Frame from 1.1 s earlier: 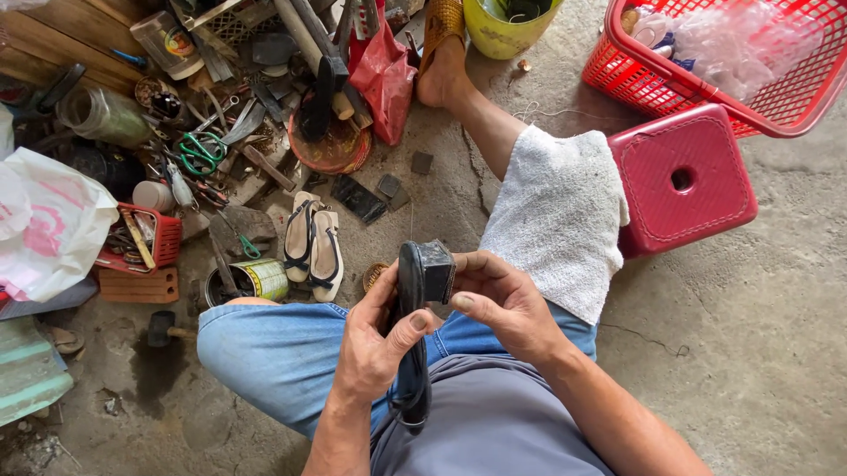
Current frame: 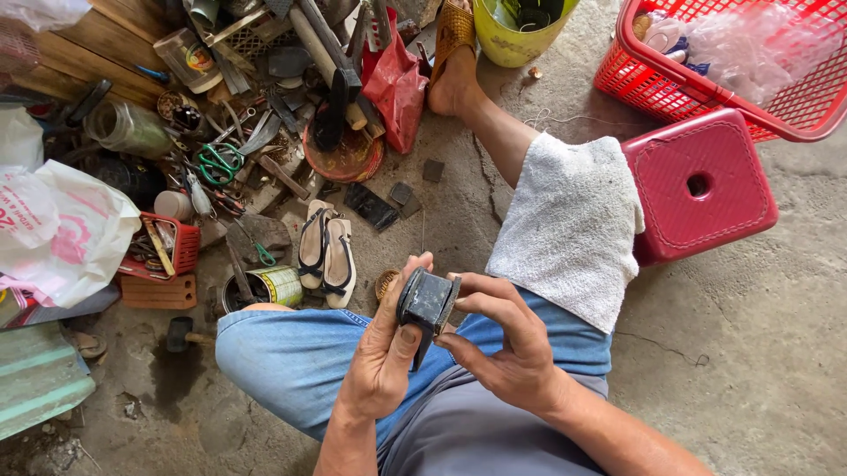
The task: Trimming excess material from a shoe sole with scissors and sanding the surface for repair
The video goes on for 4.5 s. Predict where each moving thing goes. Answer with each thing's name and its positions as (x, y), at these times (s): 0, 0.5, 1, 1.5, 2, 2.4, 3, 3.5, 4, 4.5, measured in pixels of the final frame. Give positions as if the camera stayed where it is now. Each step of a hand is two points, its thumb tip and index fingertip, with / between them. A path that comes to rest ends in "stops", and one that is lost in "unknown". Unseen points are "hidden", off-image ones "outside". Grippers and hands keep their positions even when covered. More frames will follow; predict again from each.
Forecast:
black block-heeled sandal: (425, 309) (443, 337) (443, 352) (434, 339) (431, 342) (436, 332) (423, 310) (461, 281) (465, 287) (464, 303)
left hand: (413, 329)/(414, 264) (421, 281)/(447, 268) (432, 281)/(438, 248) (429, 300)/(435, 253) (434, 298)/(444, 253) (439, 307)/(432, 241) (432, 301)/(390, 242) (459, 311)/(450, 275) (464, 315)/(428, 260) (461, 296)/(435, 228)
right hand: (443, 339)/(460, 302) (465, 282)/(471, 256) (458, 282)/(456, 250) (460, 304)/(455, 276) (461, 304)/(456, 276) (466, 310)/(473, 252) (462, 307)/(462, 289) (492, 291)/(488, 262) (494, 285)/(481, 265) (493, 283)/(486, 262)

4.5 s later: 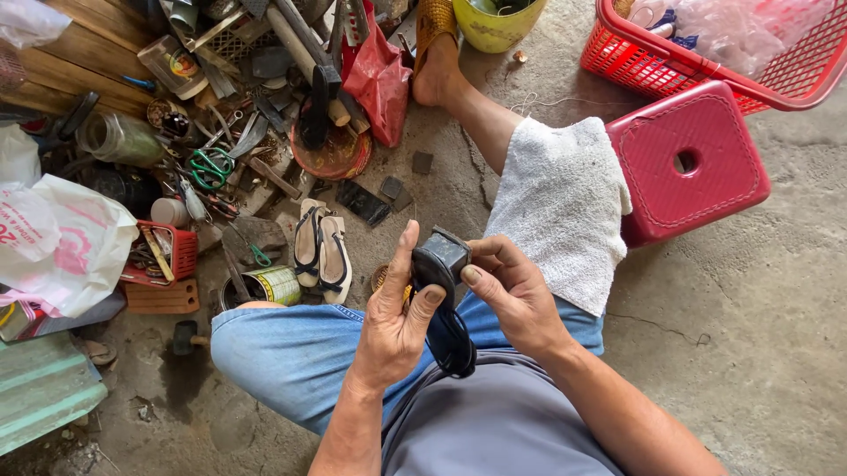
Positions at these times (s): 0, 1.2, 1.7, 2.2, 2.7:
black block-heeled sandal: (442, 294) (431, 314) (436, 295) (462, 281) (460, 283)
left hand: (435, 286)/(407, 221) (422, 266)/(436, 242) (444, 295)/(419, 237) (470, 307)/(430, 242) (462, 308)/(437, 252)
right hand: (474, 272)/(465, 251) (468, 257)/(458, 245) (474, 268)/(461, 244) (496, 280)/(482, 237) (494, 280)/(486, 236)

